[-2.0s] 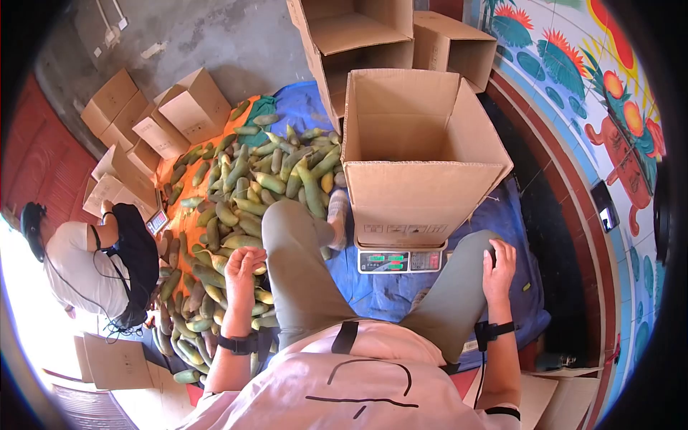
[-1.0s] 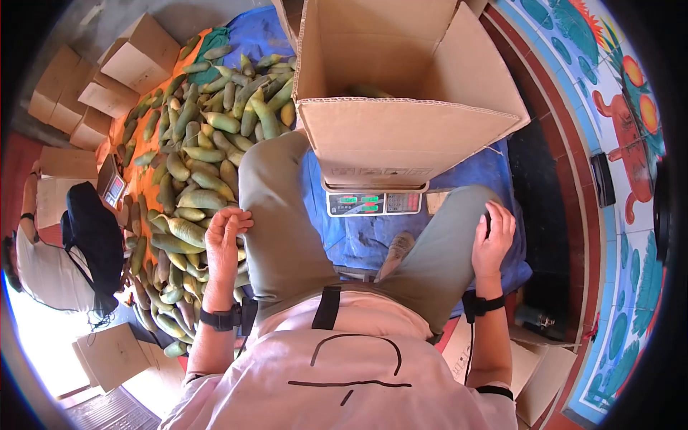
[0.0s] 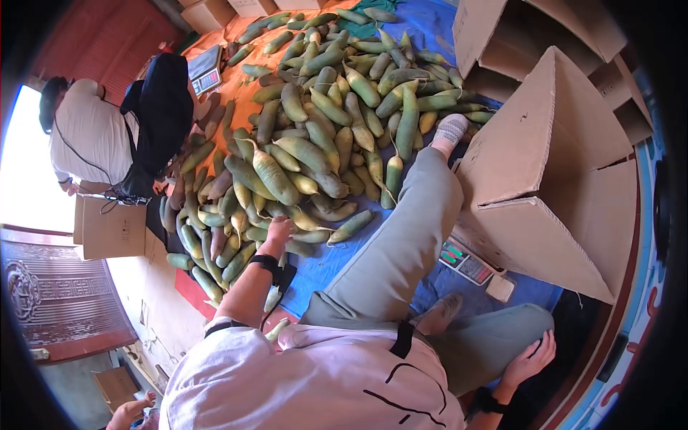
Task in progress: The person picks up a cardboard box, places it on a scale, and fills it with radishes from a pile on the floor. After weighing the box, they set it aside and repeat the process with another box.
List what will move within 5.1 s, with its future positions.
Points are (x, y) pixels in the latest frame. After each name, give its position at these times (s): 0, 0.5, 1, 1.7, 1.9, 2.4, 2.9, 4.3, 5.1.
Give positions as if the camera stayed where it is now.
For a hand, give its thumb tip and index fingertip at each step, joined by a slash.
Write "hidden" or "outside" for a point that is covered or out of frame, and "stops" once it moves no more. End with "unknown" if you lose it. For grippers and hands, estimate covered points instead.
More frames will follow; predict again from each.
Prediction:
small yellow-green radish with long root: (310, 235) (310, 235) (314, 233) (308, 243) (309, 230) (320, 414) (428, 398) hidden hidden
left hand: (291, 220)/(289, 216) (322, 248)/(323, 245) (322, 238)/(323, 227) (298, 224)/(299, 237) (298, 210)/(300, 228) (287, 296)/(311, 326) (306, 336)/(380, 324) (383, 255)/(380, 223) (417, 289)/(421, 238)
right hand: (540, 342)/(548, 333) (540, 343)/(548, 333) (539, 341)/(547, 332) (539, 344)/(546, 333) (539, 347)/(546, 337) (516, 371)/(546, 356) (482, 349)/(527, 320) (581, 327)/(591, 319) (556, 321)/(562, 313)

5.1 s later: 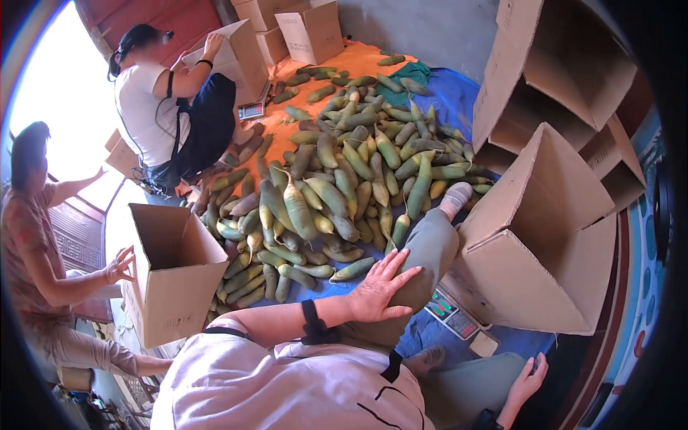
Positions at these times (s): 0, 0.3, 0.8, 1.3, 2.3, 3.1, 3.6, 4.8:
large green radish: (326, 195) (326, 195) (326, 195) (326, 195) (326, 195) (326, 195) (324, 192) (546, 211)
left hand: (409, 310)/(418, 268) (409, 314)/(419, 270) (406, 319)/(421, 275) (400, 310)/(415, 268) (409, 296)/(418, 264) (345, 204)/(327, 202) (347, 203)/(325, 207) (545, 225)/(559, 192)

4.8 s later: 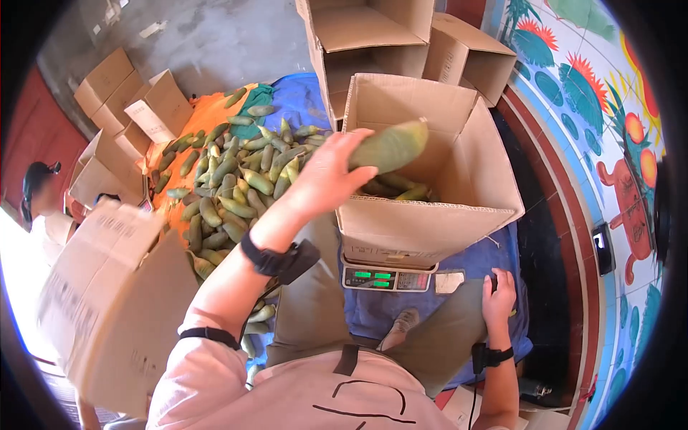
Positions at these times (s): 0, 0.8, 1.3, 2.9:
large green radish: (387, 148) (396, 184) stops
left hand: (368, 167)/(365, 129) (302, 233)/(287, 209) (315, 244)/(295, 217) unknown

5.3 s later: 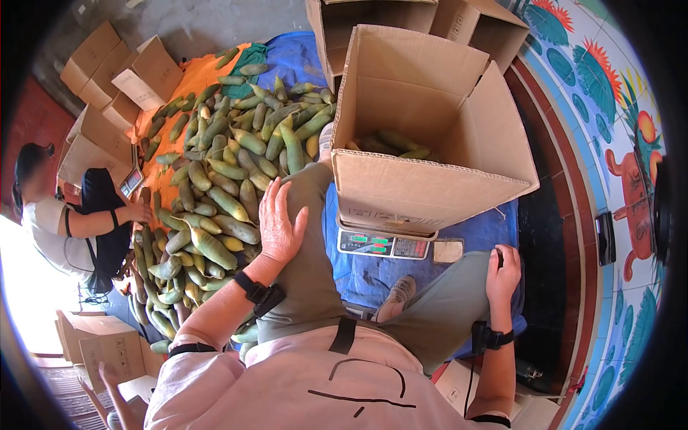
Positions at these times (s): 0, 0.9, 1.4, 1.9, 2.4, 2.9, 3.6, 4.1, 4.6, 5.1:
open cardboard box marked 2: (514, 403) (514, 403) (507, 427) (500, 425) (514, 429) outside outside (503, 428) (494, 422) (491, 423)
left hand: (304, 210)/(286, 183) (306, 207)/(295, 182) (306, 204)/(294, 179) (307, 204)/(296, 181) (323, 202)/(312, 177) (325, 203)/(314, 177) (327, 205)/(321, 181) (319, 207)/(311, 183) stops
right hand: (497, 253)/(500, 247) (477, 344)/(474, 347) (475, 362)/(477, 361) (474, 363)/(476, 362) (533, 410)/(544, 413) (499, 414)/(496, 420) (512, 404)/(524, 406) (487, 361)/(490, 360) (472, 364)/(474, 363) (471, 358)/(473, 361)

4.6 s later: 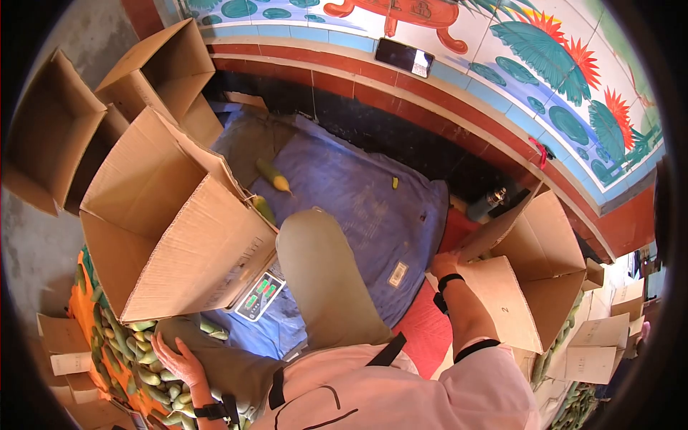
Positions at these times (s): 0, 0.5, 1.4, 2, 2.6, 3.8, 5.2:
open cardboard box marked 2: (514, 271) (512, 276) (507, 266) (510, 314) (513, 316) (482, 344) (482, 344)
left hand: (174, 340)/(158, 334) (175, 339)/(158, 333) (182, 333)/(159, 330) (175, 330)/(157, 321) (176, 334)/(158, 326) (96, 301)/(105, 292) (110, 273)/(114, 282)
right hand: (437, 263)/(439, 258) (431, 261)/(437, 257) (448, 292)/(452, 284) (445, 345)/(449, 341) (462, 282)/(467, 273) (347, 208)/(350, 209) (220, 148)/(227, 143)

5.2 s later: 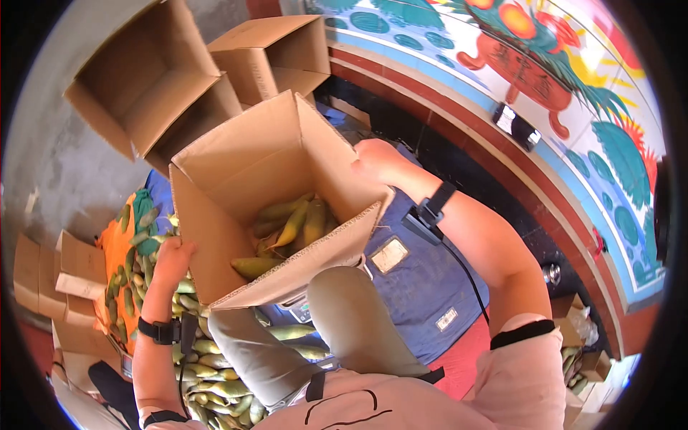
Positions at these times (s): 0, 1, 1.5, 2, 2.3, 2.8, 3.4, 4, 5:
large open cardboard box with radishes: (277, 204) (486, 224) (521, 311) (513, 307) (513, 307) (513, 307) (501, 296) (506, 301) (539, 362)
large green radish: (256, 268) (434, 263) (471, 336) hidden hidden hidden hidden hidden hidden
left hand: (191, 243)/(191, 252) (403, 194)/(391, 199) (493, 316)/(479, 319) (320, 263)/(319, 272) (241, 298)/(235, 293) (245, 310)/(229, 298) (250, 308)/(235, 298) (255, 301)/(240, 292) (248, 304)/(236, 295)
right hand: (357, 167)/(361, 162) (563, 240)/(564, 241) (565, 337)/(565, 340) (572, 221)/(564, 221) (508, 97)/(497, 100) (434, 203)/(435, 205) (435, 277)/(437, 276) (440, 286)/(442, 284) (476, 346)/(478, 342)

